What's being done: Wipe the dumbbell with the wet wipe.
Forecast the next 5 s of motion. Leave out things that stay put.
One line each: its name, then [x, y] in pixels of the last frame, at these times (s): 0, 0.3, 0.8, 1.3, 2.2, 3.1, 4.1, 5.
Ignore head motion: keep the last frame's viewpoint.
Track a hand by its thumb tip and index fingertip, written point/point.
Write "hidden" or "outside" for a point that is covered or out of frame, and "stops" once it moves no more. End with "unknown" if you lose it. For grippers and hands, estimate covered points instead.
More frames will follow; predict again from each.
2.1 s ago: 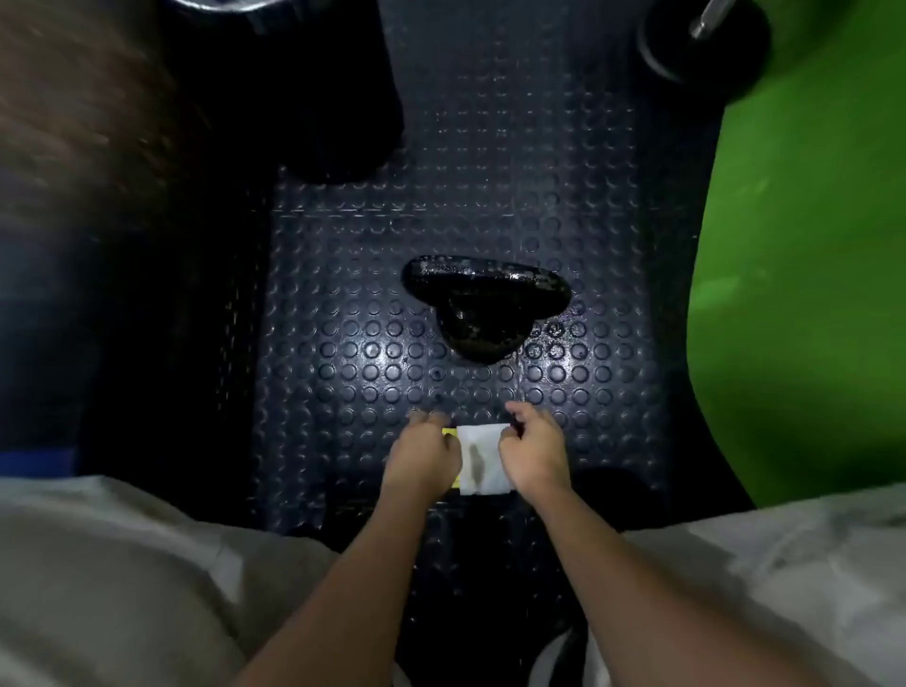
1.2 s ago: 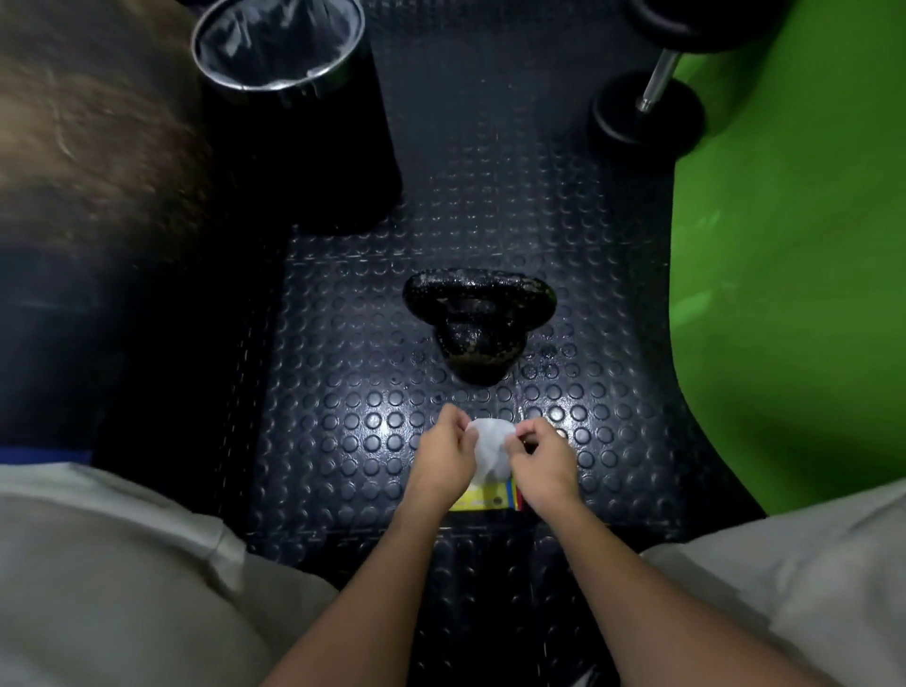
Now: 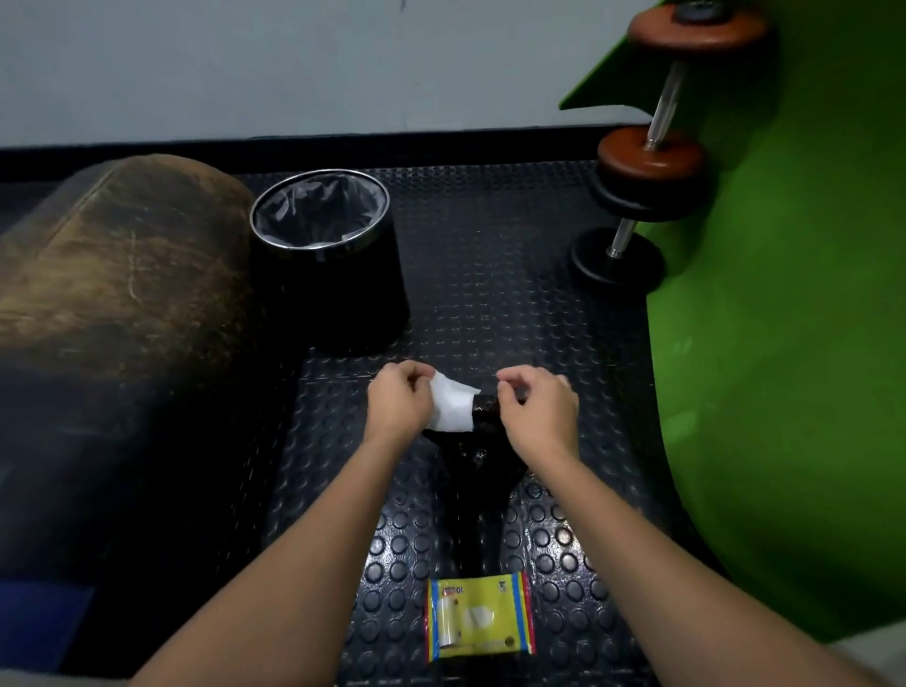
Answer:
white wet wipe: [450, 404] [464, 410] [456, 406] [441, 401] [485, 398] [447, 415] [425, 410] [423, 427]
left hand: [418, 379]/[434, 376] [454, 381]/[456, 418] [440, 401]/[454, 428] [428, 395]/[454, 404] [471, 388]/[475, 417] [429, 407]/[445, 427] [419, 416]/[443, 415] [419, 419]/[440, 434]
right hand: [504, 381]/[495, 378] [540, 391]/[525, 413] [549, 395]/[527, 400] [548, 392]/[546, 391] [546, 390]/[544, 386] [528, 383]/[514, 388] [529, 380]/[509, 396] [528, 380]/[510, 399]

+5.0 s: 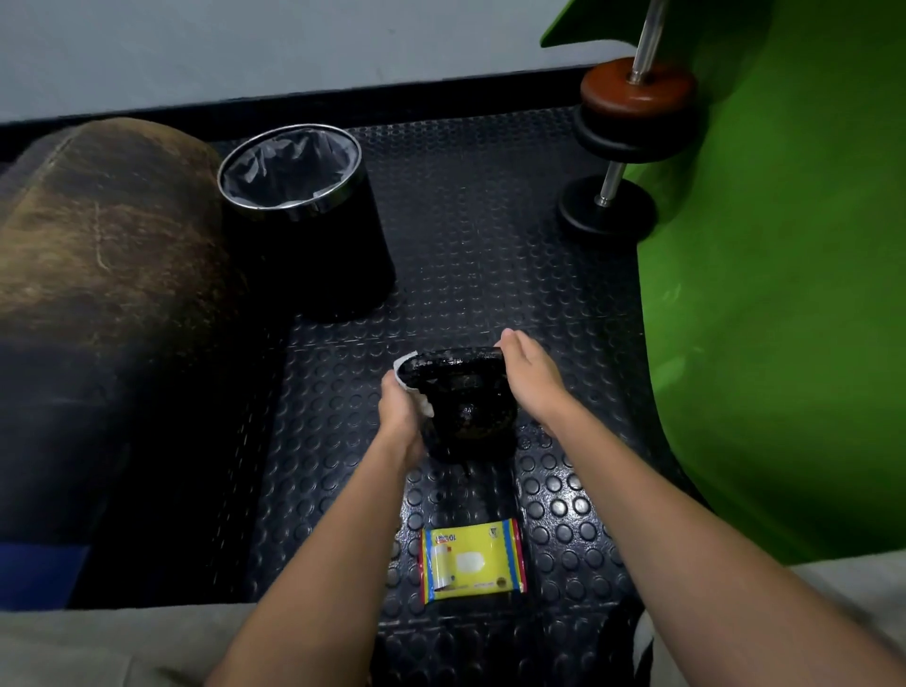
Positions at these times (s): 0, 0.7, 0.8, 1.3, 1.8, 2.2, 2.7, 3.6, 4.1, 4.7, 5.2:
white wet wipe: [406, 382] [419, 372] [413, 380] [437, 370] [410, 360] [459, 360] [414, 367] [409, 368] [467, 361] [414, 357] [422, 366]
left hand: [402, 376]/[423, 388] [399, 371]/[406, 357] [387, 372]/[417, 384] [416, 355]/[437, 365] [399, 361]/[420, 369] [458, 365]/[456, 352] [401, 352]/[418, 362] [399, 368]/[420, 374] [457, 359]/[455, 356] [400, 361]/[421, 376] [404, 358]/[421, 379]
right hand: [509, 330]/[492, 350] [510, 329]/[492, 349] [509, 329]/[490, 348] [510, 336]/[503, 367] [509, 331]/[502, 362] [519, 335]/[503, 357] [507, 330]/[496, 351] [513, 331]/[515, 347] [514, 332]/[501, 349] [520, 337]/[513, 353] [511, 337]/[499, 348]

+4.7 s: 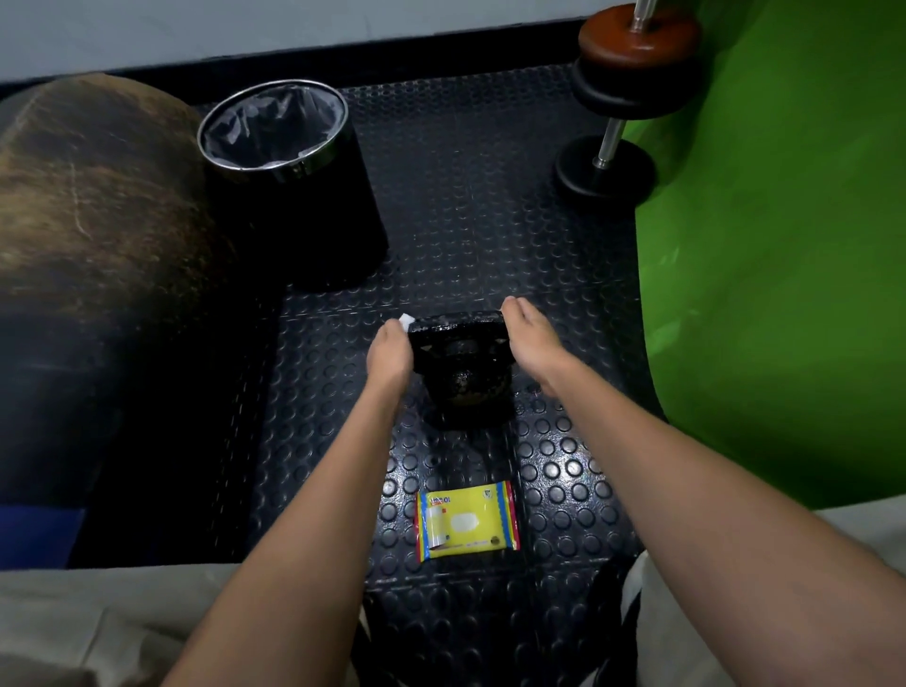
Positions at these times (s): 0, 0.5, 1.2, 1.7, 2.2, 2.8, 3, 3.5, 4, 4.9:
white wet wipe: [406, 322] [415, 330] [411, 332] [447, 324] [426, 321] [458, 323] [450, 327] [400, 326] [432, 328] [425, 331]
left hand: [392, 326]/[414, 341] [396, 322]/[414, 343] [395, 323]/[415, 338] [423, 311]/[433, 336] [401, 315]/[421, 329] [436, 314]/[441, 334] [428, 316]/[438, 327] [394, 329]/[417, 337] [412, 320]/[426, 318] [404, 333]/[405, 312]
right hand: [513, 300]/[506, 316] [504, 299]/[492, 312] [506, 300]/[504, 312] [509, 304]/[504, 333] [504, 297]/[491, 309] [510, 297]/[502, 315] [505, 295]/[490, 307] [504, 292]/[496, 300] [503, 295]/[494, 311] [505, 294]/[495, 307]

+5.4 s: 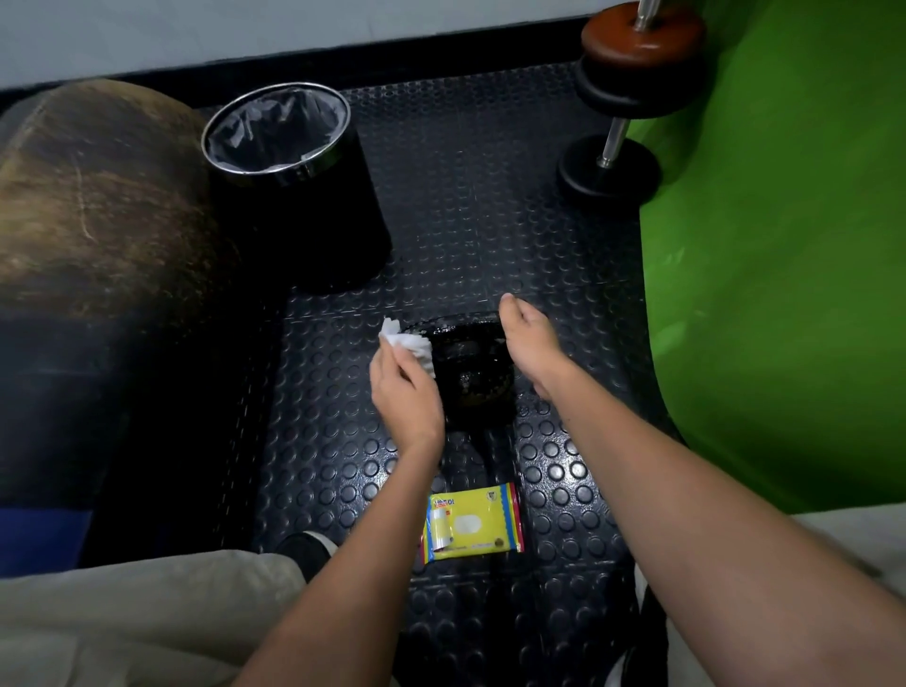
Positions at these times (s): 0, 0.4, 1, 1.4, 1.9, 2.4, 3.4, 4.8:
white wet wipe: [411, 347] [411, 361] [421, 325] [408, 363] [406, 327] [438, 332] [443, 318] [431, 332]
left hand: [396, 349]/[396, 337] [382, 353]/[415, 363] [396, 329]/[418, 313] [390, 361]/[417, 364] [400, 327]/[421, 337] [425, 333]/[434, 321] [438, 318]/[440, 331] [416, 310]/[418, 323]

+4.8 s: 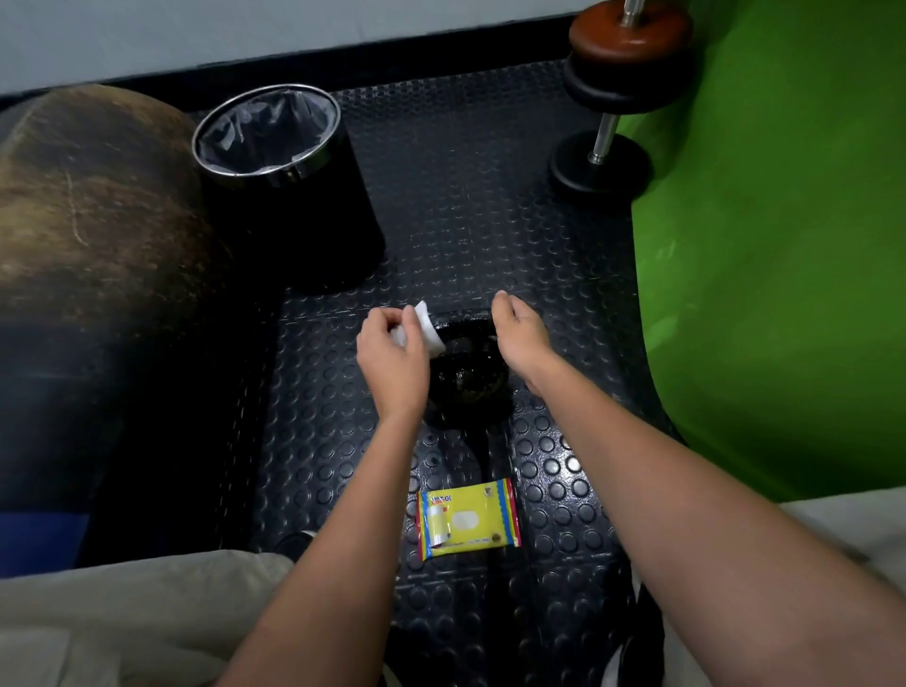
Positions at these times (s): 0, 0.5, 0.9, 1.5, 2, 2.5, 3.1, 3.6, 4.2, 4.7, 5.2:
white wet wipe: [423, 330] [425, 318] [439, 336] [407, 325] [441, 335] [400, 353] [402, 343] [405, 335] [413, 323] [455, 333] [395, 349]
left hand: [408, 308]/[411, 321] [405, 301]/[415, 344] [419, 303]/[425, 339] [391, 329]/[406, 349] [414, 309]/[427, 336] [390, 334]/[418, 342] [453, 303]/[450, 331] [389, 324]/[416, 332] [396, 322]/[410, 343] [435, 310]/[443, 333] [392, 337]/[415, 340]
right hand: [499, 292]/[484, 316] [501, 292]/[487, 305] [498, 293]/[488, 303] [500, 291]/[487, 308] [497, 294]/[484, 323] [501, 299]/[488, 324] [506, 303]/[494, 334] [506, 305]/[488, 330] [508, 296]/[497, 302] [501, 296]/[484, 322] [503, 295]/[485, 315]

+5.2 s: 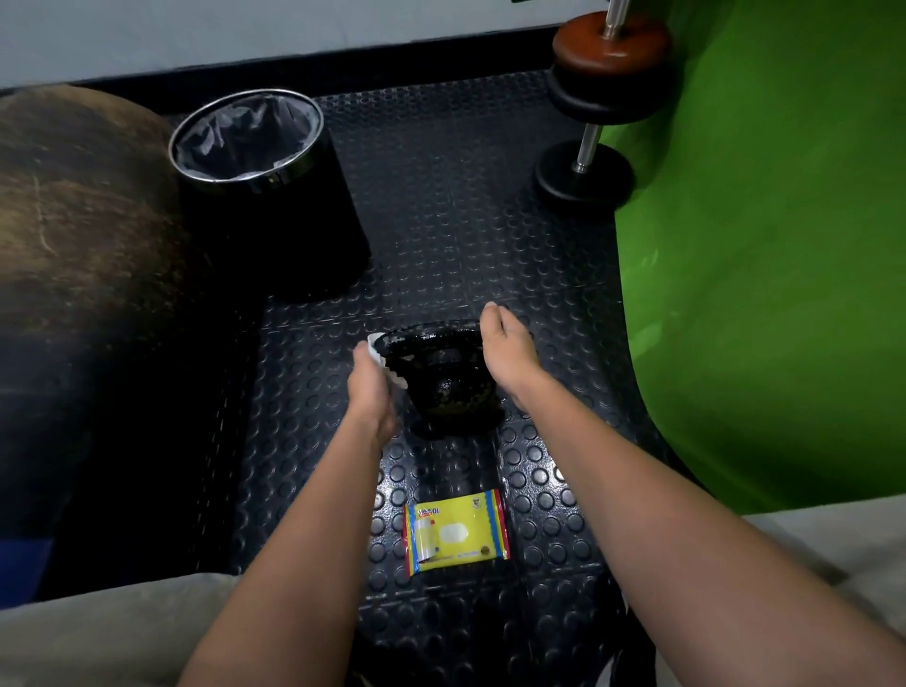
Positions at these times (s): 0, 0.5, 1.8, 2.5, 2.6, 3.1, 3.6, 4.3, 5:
white wet wipe: [381, 358] hidden hidden [378, 348] [378, 366] [402, 359] [425, 352] [430, 339] [420, 338]
left hand: [377, 347]/[400, 350] [408, 319]/[419, 344] [414, 314]/[423, 342] [381, 346]/[399, 354] [383, 354]/[400, 356] [426, 309]/[417, 332] [435, 289]/[420, 310] [457, 281]/[443, 298] [438, 281]/[419, 308]

